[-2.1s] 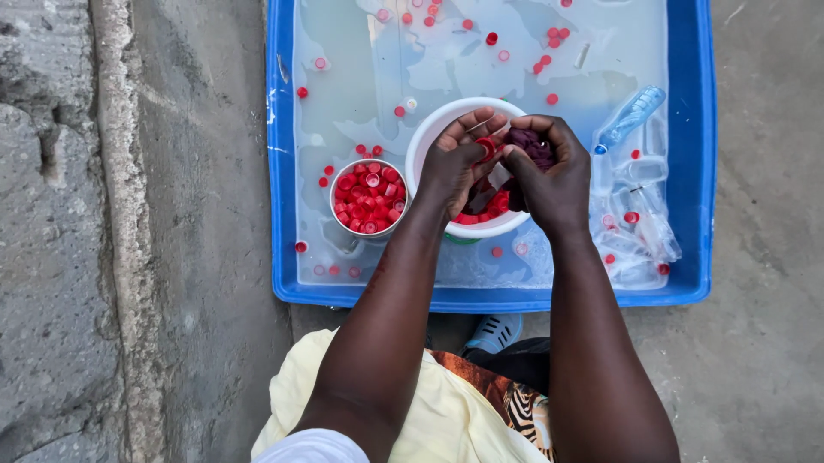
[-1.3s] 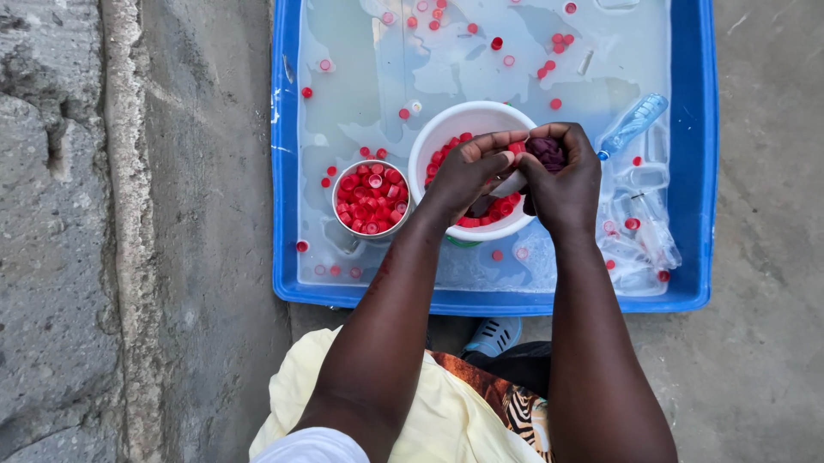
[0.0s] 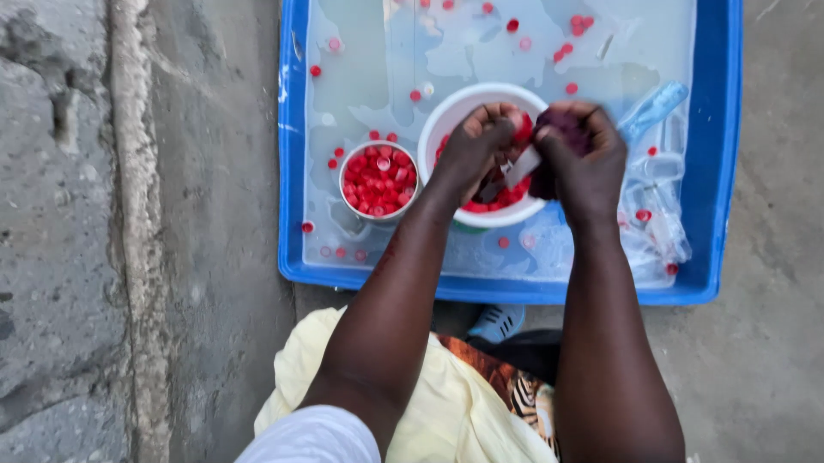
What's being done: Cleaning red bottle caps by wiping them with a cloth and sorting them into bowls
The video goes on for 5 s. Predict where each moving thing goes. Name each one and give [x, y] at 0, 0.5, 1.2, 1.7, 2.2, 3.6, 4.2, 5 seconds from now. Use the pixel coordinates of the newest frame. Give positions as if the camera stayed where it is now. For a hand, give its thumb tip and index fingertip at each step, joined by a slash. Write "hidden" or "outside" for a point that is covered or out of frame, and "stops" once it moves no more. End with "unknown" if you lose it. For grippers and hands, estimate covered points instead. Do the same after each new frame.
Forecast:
dark purple cloth with white tag: [558, 141] [588, 133] [543, 123] [545, 123] [543, 123] [545, 125] [542, 126] [536, 141]
handful of red bottle caps: hidden hidden hidden hidden hidden hidden [381, 175] [429, 131]
left hand: [517, 122]/[517, 113] [424, 83]/[420, 59] [401, 177]/[386, 156] [394, 174]/[381, 159] [410, 183]/[387, 157] [391, 186]/[384, 166] [384, 181]/[389, 169] [438, 109]/[439, 82]
right hand: [539, 132]/[553, 108] [579, 120]/[592, 101] [530, 112]/[538, 90] [529, 113]/[537, 92] [526, 116]/[533, 93] [525, 116]/[532, 95] [524, 118]/[530, 98] [534, 121]/[538, 95]

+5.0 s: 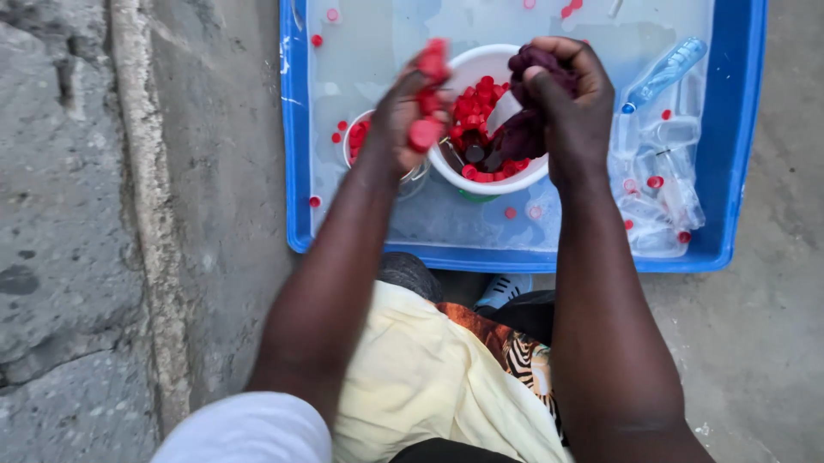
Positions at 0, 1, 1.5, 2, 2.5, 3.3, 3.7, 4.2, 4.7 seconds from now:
dark purple cloth with white tag: [533, 96] [571, 99] [572, 99] [587, 95] [563, 95] [566, 97] [572, 97] [567, 92] [570, 111]
handful of red bottle caps: [429, 96] [489, 94] [515, 97] [501, 122] [494, 98] [525, 114] [530, 97] [501, 84] [509, 74]
left hand: [435, 72]/[438, 46] [499, 62]/[504, 59] [550, 80]/[556, 82] [525, 59]/[546, 52] [486, 47]/[504, 40] [543, 80]/[559, 64] [547, 87]/[553, 67] [511, 68]/[519, 45] [532, 71]/[540, 41]
right hand: [531, 75]/[535, 47] [550, 85]/[559, 66] [550, 76]/[562, 69] [574, 72]/[579, 66] [543, 80]/[542, 62] [540, 87]/[552, 63] [558, 97]/[551, 65] [553, 101]/[565, 48] [588, 73]/[599, 53]

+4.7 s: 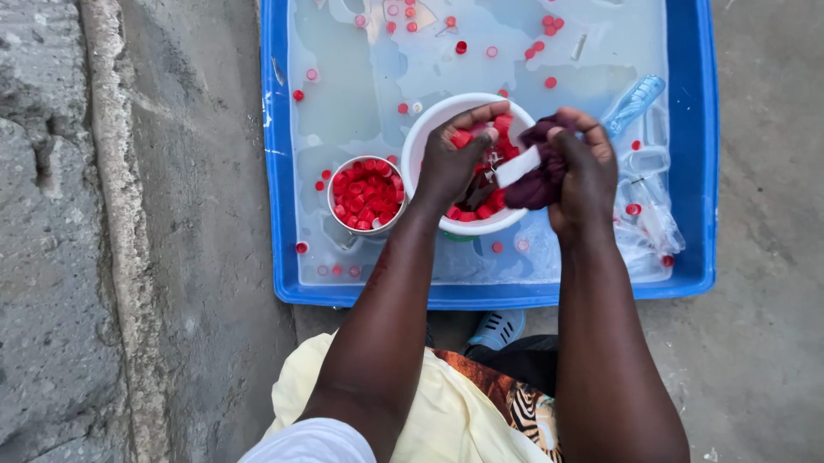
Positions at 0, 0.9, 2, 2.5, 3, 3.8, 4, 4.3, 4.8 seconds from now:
dark purple cloth with white tag: [541, 167] [534, 160] [558, 153] [536, 151] [522, 156] [550, 149] [540, 150] [533, 141] [517, 145]
handful of red bottle caps: [479, 134] [487, 150] [485, 145] [501, 140] [488, 141] hidden hidden hidden hidden
left hand: [501, 131]/[505, 103] [492, 130]/[497, 128] [494, 152]/[482, 125] [496, 144]/[500, 99] [485, 159]/[500, 90] [408, 98]/[421, 87] [329, 128]/[325, 118] [388, 188]/[372, 164] [389, 209]/[383, 180]
right hand: [553, 133]/[562, 114] [528, 139]/[538, 115] [537, 134]/[551, 119] [511, 143]/[526, 121] [500, 152]/[510, 127] [535, 132]/[544, 119] [525, 130]/[532, 111] [518, 125]/[523, 109] [502, 125]/[508, 109]

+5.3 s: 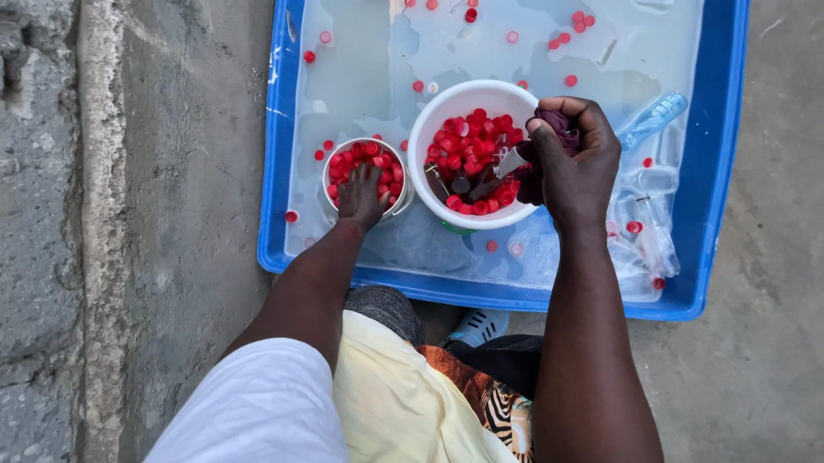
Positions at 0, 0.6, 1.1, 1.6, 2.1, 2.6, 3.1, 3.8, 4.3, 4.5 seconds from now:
dark purple cloth with white tag: [550, 144] [550, 142] [552, 143] [558, 149] [556, 151] [551, 148] [525, 193] [556, 147] [560, 163] [577, 158]
handful of red bottle caps: hidden hidden [340, 159] [337, 149] [341, 160] [341, 151] [508, 140] [521, 130] [515, 162] [520, 170]
left hand: [389, 195]/[380, 175] [379, 179]/[362, 164] [351, 153]/[341, 156] [338, 149]/[337, 150] [335, 148]/[342, 147] [349, 152]/[344, 150] [508, 144]/[513, 126] [536, 122]/[540, 103] [511, 103]/[546, 110] [532, 126]/[547, 119]
right hand: [537, 120]/[546, 102] [536, 117]/[547, 101] [537, 120]/[546, 103] [538, 127]/[550, 108] [535, 130]/[544, 112] [528, 130]/[538, 112] [544, 115]/[533, 94] [528, 118]/[552, 123] [546, 137]/[549, 107] [544, 143]/[555, 118]

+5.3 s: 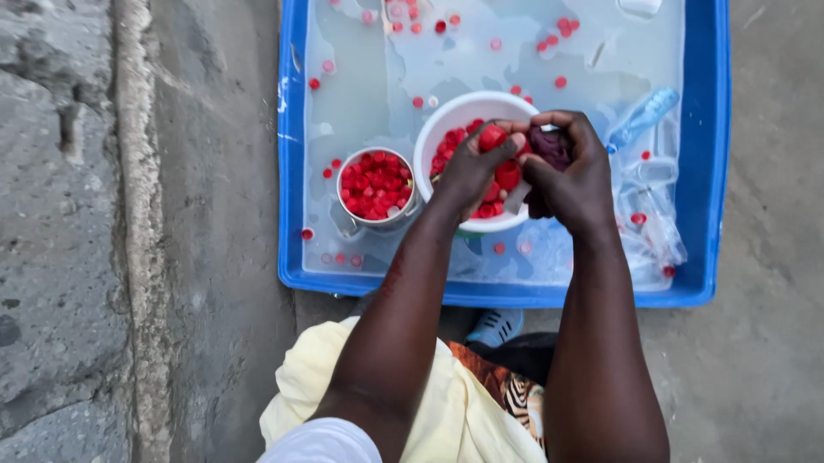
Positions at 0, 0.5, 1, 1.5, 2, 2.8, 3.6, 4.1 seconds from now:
dark purple cloth with white tag: [548, 152] [554, 148] [555, 148] [543, 154] [560, 153] [540, 159] [546, 178] [547, 153]
handful of red bottle caps: [501, 154] [493, 137] [516, 145] [509, 143] [494, 143] [494, 167] [515, 141] [495, 143]
left hand: [524, 138]/[528, 127] [510, 132]/[514, 122] [529, 155]/[538, 111] [524, 149]/[522, 117] [511, 143]/[509, 107] [512, 137]/[513, 125] [534, 143]/[535, 117] [503, 155]/[507, 115]
right hand: [521, 162]/[545, 126] [522, 142]/[536, 113] [526, 147]/[546, 122] [523, 148]/[532, 118] [554, 131]/[570, 111] [515, 158]/[527, 126] [551, 143]/[558, 122] [532, 143]/[544, 119]

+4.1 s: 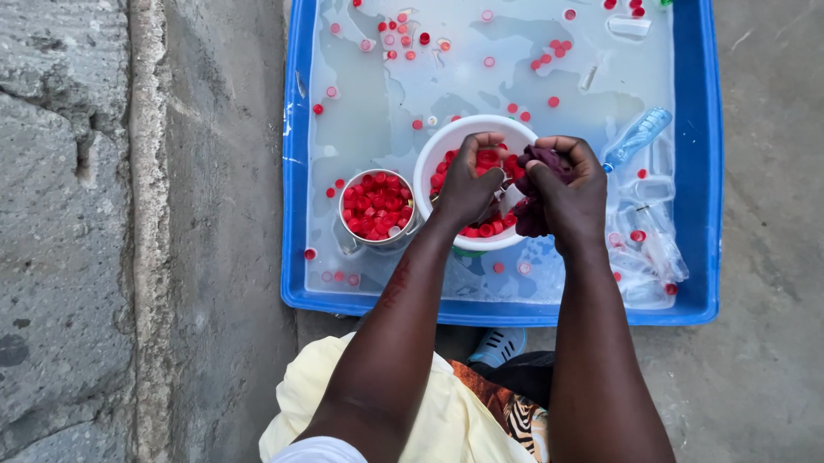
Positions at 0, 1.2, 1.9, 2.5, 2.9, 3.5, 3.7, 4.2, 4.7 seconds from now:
dark purple cloth with white tag: [541, 177] [563, 178] [524, 176] [541, 175] [552, 189] [541, 178] [544, 175] [539, 179] [575, 176]
handful of red bottle caps: [492, 167] [485, 190] [494, 165] [508, 166] [516, 164] [504, 162] [512, 160] [510, 163] hidden
left hand: [499, 178]/[502, 141] [495, 148]/[495, 148] [502, 150]/[507, 126] [506, 157]/[518, 155] [527, 162]/[527, 143] [509, 170]/[506, 141] [515, 163]/[522, 137] [509, 153]/[520, 153] [514, 174]/[510, 136]
right hand: [526, 168]/[536, 145] [549, 164]/[558, 144] [506, 167]/[512, 146] [515, 172]/[527, 147] [541, 159]/[555, 147] [523, 168]/[532, 149] [525, 167]/[537, 145] [509, 177]/[516, 152] [568, 157]/[574, 140]

